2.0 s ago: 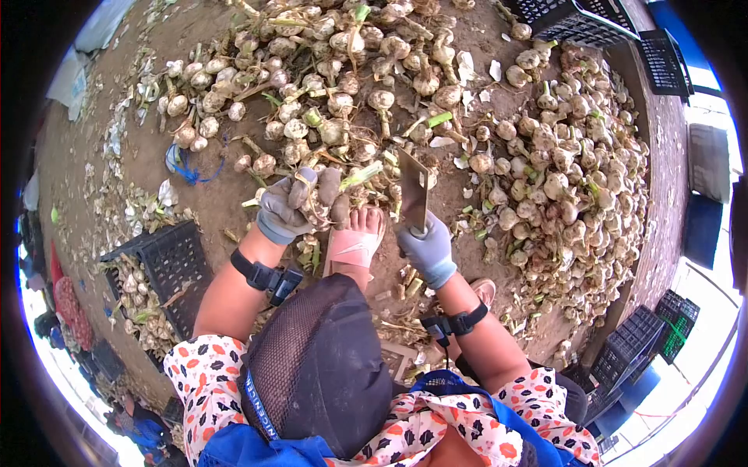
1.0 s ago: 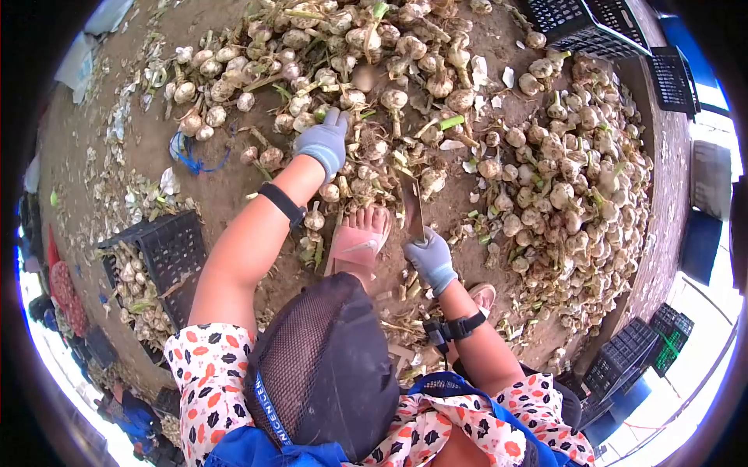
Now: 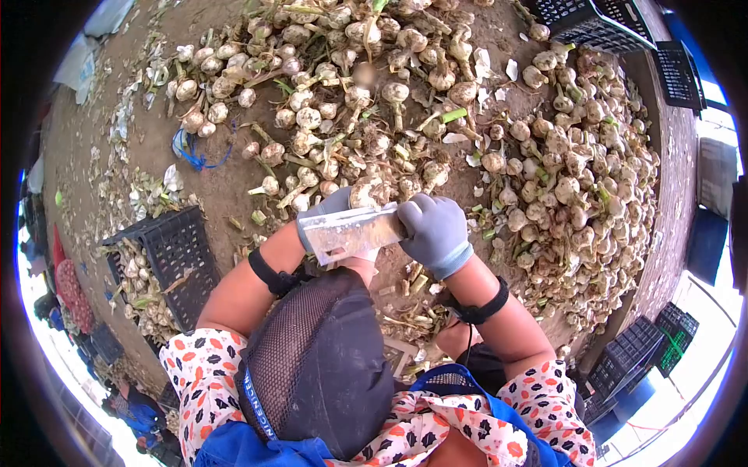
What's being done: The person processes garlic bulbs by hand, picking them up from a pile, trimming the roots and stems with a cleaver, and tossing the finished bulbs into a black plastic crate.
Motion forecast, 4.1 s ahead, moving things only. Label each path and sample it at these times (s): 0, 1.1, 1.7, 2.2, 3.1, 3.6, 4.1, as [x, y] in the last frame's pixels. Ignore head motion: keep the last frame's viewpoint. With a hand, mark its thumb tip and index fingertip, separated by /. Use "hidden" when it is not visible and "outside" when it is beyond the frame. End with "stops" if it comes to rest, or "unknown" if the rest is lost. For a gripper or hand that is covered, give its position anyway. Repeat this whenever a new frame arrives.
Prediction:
steel cleaver: [354, 231] [393, 185] [427, 187] [437, 193] [387, 202] [412, 180] [348, 211]
large garlic bulb: [369, 195] [368, 210] [369, 220] [310, 152] hidden hidden hidden
white garlic bulb: [247, 98] [247, 98] [247, 98] [247, 98] [246, 110] [302, 142] [337, 180]
left hand: [371, 208]/[388, 205] [369, 236]/[381, 219] [361, 240]/[378, 228] [330, 183]/[332, 140] [248, 121]/[238, 95] [326, 152]/[312, 126] [347, 174]/[364, 176]
right hand: [401, 222]/[404, 214] [424, 202]/[430, 200] [418, 219]/[426, 213] [427, 227]/[430, 221] [395, 235]/[403, 228] [411, 214]/[420, 210] [383, 214]/[388, 204]

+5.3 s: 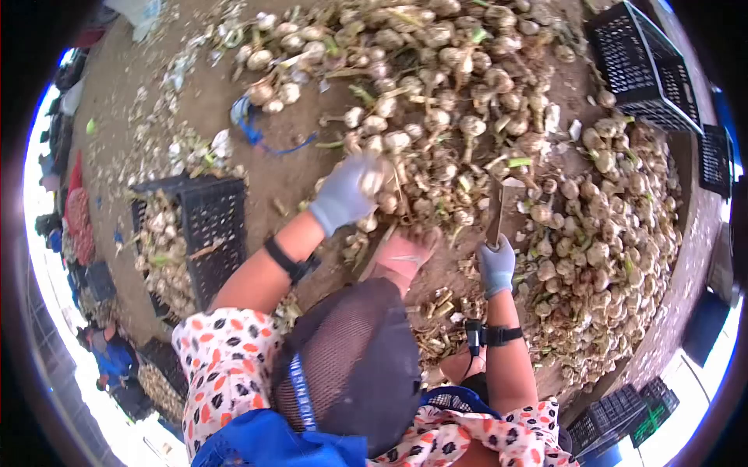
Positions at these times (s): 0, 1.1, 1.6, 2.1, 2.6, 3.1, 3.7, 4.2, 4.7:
steel cleaver: [497, 215] [472, 221] [476, 233] [465, 230] [479, 211] [411, 241] [489, 217] [477, 228] [462, 235]
round white garlic bulb: [289, 92] [145, 151] hidden hidden hidden hidden hidden hidden hidden
brownish garlic bulb: [261, 92] [261, 92] [261, 92] [260, 112] [405, 162] [435, 212] [431, 233] [423, 224] hidden
left hand: [396, 216]/[413, 202] [148, 162]/[135, 147] [214, 117]/[219, 93] [266, 113]/[255, 97] [406, 188]/[406, 154] [434, 211]/[447, 214] [434, 251]/[450, 231] [409, 232]/[439, 205] [397, 164]/[400, 135]
right hand: [476, 241]/[480, 234] [460, 248]/[465, 238] [464, 261]/[469, 250] [457, 257]/[462, 256] [466, 240]/[470, 237] [455, 245]/[463, 243] [484, 243]/[489, 242] [467, 257]/[470, 251] [453, 264]/[459, 258]

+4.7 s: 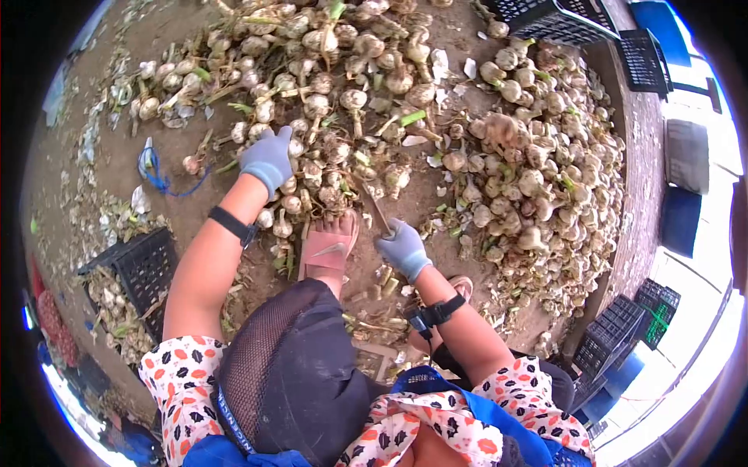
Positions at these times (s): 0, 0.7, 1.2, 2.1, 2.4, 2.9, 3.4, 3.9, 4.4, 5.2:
steel cleaver: [375, 209] [366, 192] [338, 213] [359, 199] [355, 219] [395, 205] [461, 122] [407, 88] [403, 120] [330, 242]
dirt-streaked garlic bulb: [290, 147] [321, 192] [328, 199] [332, 224] [331, 231] [463, 144] hidden hidden hidden hidden
large garlic bulb: hidden hidden hidden hidden hidden hidden [323, 63] [307, 106] [326, 137] [345, 200]
left hand: [287, 162]/[283, 133] [338, 208]/[335, 184] [332, 209]/[342, 197] [323, 251]/[334, 242] [331, 252]/[339, 247] [369, 138]/[398, 67] [344, 114]/[359, 93] [310, 129]/[311, 99] [340, 158]/[332, 134] [349, 206]/[362, 200]
right hand: [375, 240]/[382, 233] [378, 216]/[387, 210] [368, 212]/[376, 201] [368, 232]/[375, 228] [371, 233]/[378, 222] [387, 237]/[391, 230] [439, 150]/[440, 153] [395, 116]/[398, 108] [356, 166]/[357, 149] [379, 227]/[381, 217]

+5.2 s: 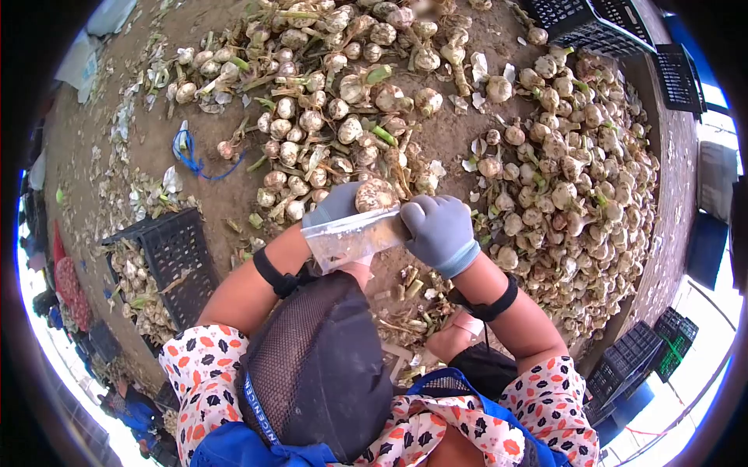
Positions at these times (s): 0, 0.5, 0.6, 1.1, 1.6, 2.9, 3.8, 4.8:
steel cleaver: [356, 237] [452, 185] [429, 184] [448, 197] [424, 220] [384, 216] [439, 204] [438, 183]
large garlic bulb: [376, 196] [378, 207] [371, 220] [324, 225] hidden hidden hidden hidden
pale garlic bulb: hidden hidden hidden hidden hidden [370, 211] [351, 204] hidden
left hand: [380, 203]/[393, 198] [384, 242]/[394, 212] [381, 230]/[391, 211] [330, 237]/[346, 230] [333, 145]/[358, 135] [379, 238]/[383, 213] [356, 212]/[378, 191] [374, 168]/[380, 162]
right hand: [408, 227]/[410, 217] [451, 200]/[459, 199] [436, 210]/[444, 208] [438, 223]/[444, 215] [418, 252]/[423, 240] [426, 214]/[433, 214] [429, 235]/[436, 232] [424, 221]/[428, 216]

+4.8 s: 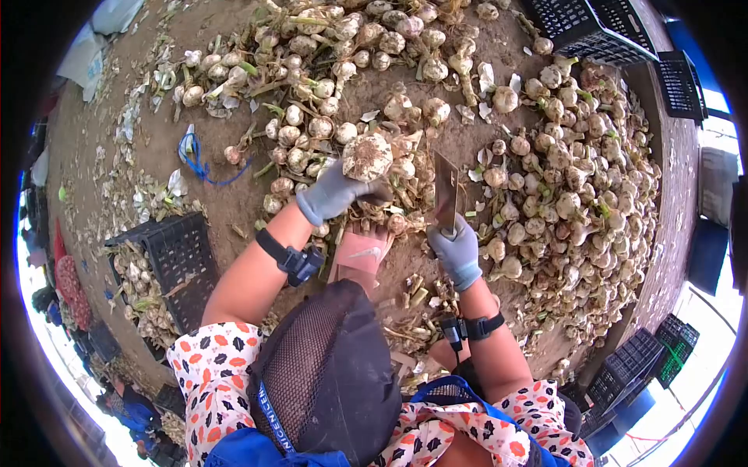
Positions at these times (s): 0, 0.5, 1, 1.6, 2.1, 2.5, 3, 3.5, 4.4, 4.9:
steel cleaver: [445, 193] [371, 233] [412, 179] [437, 211] [421, 201] [429, 211] [409, 218] [442, 173] [408, 197] [367, 213]
large green-stemmed garlic bulb: [367, 158] [387, 195] [375, 220] [385, 212] [381, 240] [589, 181] hidden hidden hidden hidden
garlic bulb with dry husk: hidden hidden hidden hidden hidden hidden hidden [391, 186] [361, 200] [363, 207]
left hand: [385, 178]/[390, 172] [383, 188]/[405, 198] [379, 236]/[390, 226] [380, 232]/[389, 208] [370, 268]/[389, 266] [389, 146]/[403, 101] [339, 155]/[330, 126] [375, 211]/[383, 168] [369, 220]/[370, 201] [376, 225]/[383, 214]
right hand: [431, 231]/[435, 225] [415, 234]/[422, 226] [442, 207]/[449, 202] [434, 225]/[447, 226] [422, 226]/[431, 218] [421, 247]/[424, 244] [408, 251]/[414, 244] [414, 188]/[397, 187] [412, 221]/[422, 216] [406, 214]/[412, 212]

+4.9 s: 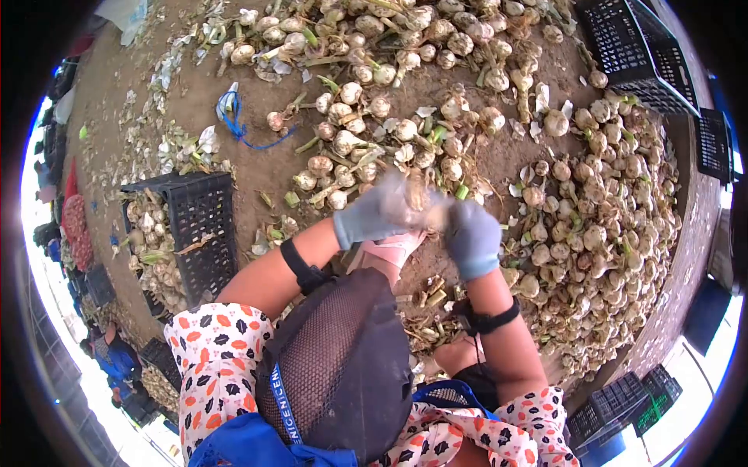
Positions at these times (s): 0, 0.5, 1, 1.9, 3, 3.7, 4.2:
steel cleaver: [411, 207] [482, 194] [500, 194] [461, 223] [412, 225] [464, 210] [442, 224]
garlic bulb with dry husk: [414, 201] [428, 229] [423, 225] [538, 210] hidden hidden hidden
white garlic bulb: hidden hidden hidden hidden [414, 192] [417, 235] [413, 252]
left hand: [423, 221]/[432, 211] [433, 240]/[446, 234] [420, 227]/[423, 218] [441, 185]/[462, 173] [423, 190]/[436, 194] [418, 241]/[424, 236] [403, 278]/[416, 262]
right hand: [450, 215]/[456, 215] [445, 225]/[440, 214] [450, 219]/[455, 211] [444, 245]/[448, 239] [446, 233]/[458, 229] [458, 243]/[467, 226] [443, 242]/[451, 236]

